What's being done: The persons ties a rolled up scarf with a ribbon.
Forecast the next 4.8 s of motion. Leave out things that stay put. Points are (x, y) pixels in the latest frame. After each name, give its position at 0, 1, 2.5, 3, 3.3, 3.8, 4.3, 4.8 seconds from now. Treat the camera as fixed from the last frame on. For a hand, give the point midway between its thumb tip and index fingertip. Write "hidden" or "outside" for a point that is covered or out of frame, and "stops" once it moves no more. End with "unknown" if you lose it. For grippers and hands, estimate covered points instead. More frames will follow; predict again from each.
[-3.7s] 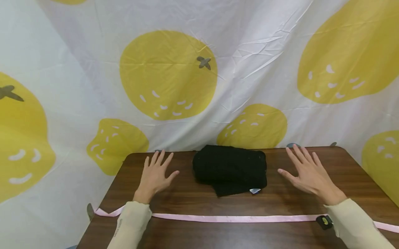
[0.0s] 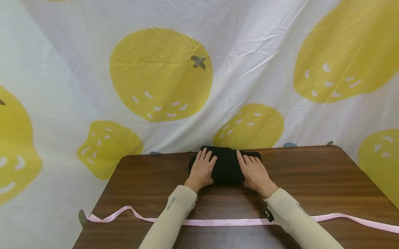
black rolled-up scarf: (226, 166) (225, 166) (220, 170) (218, 172) (215, 174) (214, 176) (211, 182) (213, 189)
left hand: (216, 167) (215, 168) (199, 166) (194, 164) (196, 166) (196, 167) (198, 169) (204, 170)
right hand: (240, 165) (242, 164) (230, 175) (230, 176) (229, 179) (226, 183) (218, 193) (211, 206)

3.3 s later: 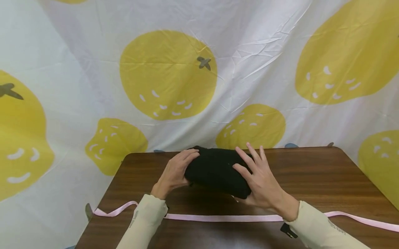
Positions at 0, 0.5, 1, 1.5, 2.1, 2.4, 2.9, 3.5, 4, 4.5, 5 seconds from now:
black rolled-up scarf: (219, 171) (218, 173) (215, 178) (217, 185) (226, 195) (229, 201) (232, 205) stops
left hand: (200, 163) (200, 164) (201, 166) (207, 167) (218, 174) (219, 177) (224, 179) (222, 180) (220, 182) (219, 183) (205, 181)
right hand: (232, 175) (229, 179) (221, 189) (215, 201) (221, 210) (222, 218) (223, 217) (215, 226) (212, 232) (212, 233) (222, 209)

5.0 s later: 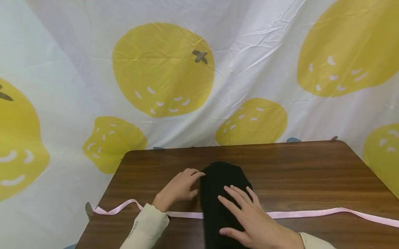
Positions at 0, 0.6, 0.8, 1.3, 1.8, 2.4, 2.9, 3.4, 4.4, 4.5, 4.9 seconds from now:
pink ribbon: (273, 215) (273, 215) (273, 215) (273, 215) (273, 215) (259, 213) (257, 212) (256, 207) stops
left hand: (204, 179) (196, 187) (196, 189) (196, 197) (197, 206) (196, 207) (194, 208) (193, 205) stops
right hand: (220, 208) (244, 179) (251, 177) (261, 191) (263, 204) (262, 205) (263, 207) (264, 202) (265, 197) (265, 199) (267, 204)

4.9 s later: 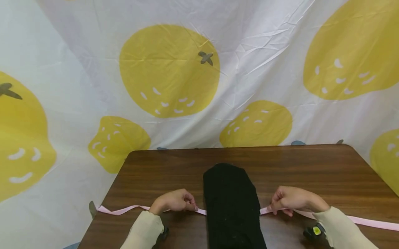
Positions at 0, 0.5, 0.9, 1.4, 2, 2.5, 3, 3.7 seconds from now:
pink ribbon: (264, 211) (264, 208) (263, 204) (263, 205) (263, 204) (261, 199) (258, 191) (254, 191)
left hand: (198, 205) (196, 201) (196, 199) (195, 198) (198, 195) (200, 189) (203, 185) (209, 181)
right hand: (272, 207) (274, 203) (271, 197) (273, 197) (273, 194) (265, 190) (259, 185) (255, 182)

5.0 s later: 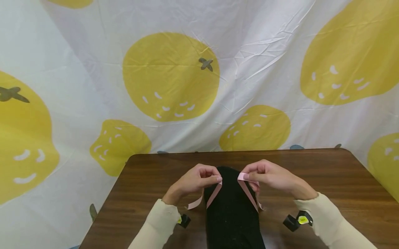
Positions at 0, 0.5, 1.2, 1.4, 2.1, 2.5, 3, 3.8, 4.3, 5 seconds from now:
pink ribbon: (246, 190) (242, 186) (237, 182) (236, 182) (229, 185) (227, 186) (225, 185) (226, 183) stops
left hand: (222, 178) (226, 177) (230, 175) (231, 173) (232, 173) (231, 172) (227, 170) (221, 168) (217, 161) (206, 158)
right hand: (242, 175) (238, 172) (234, 171) (233, 170) (228, 177) (227, 176) (227, 176) (231, 172) (233, 171) (236, 167)

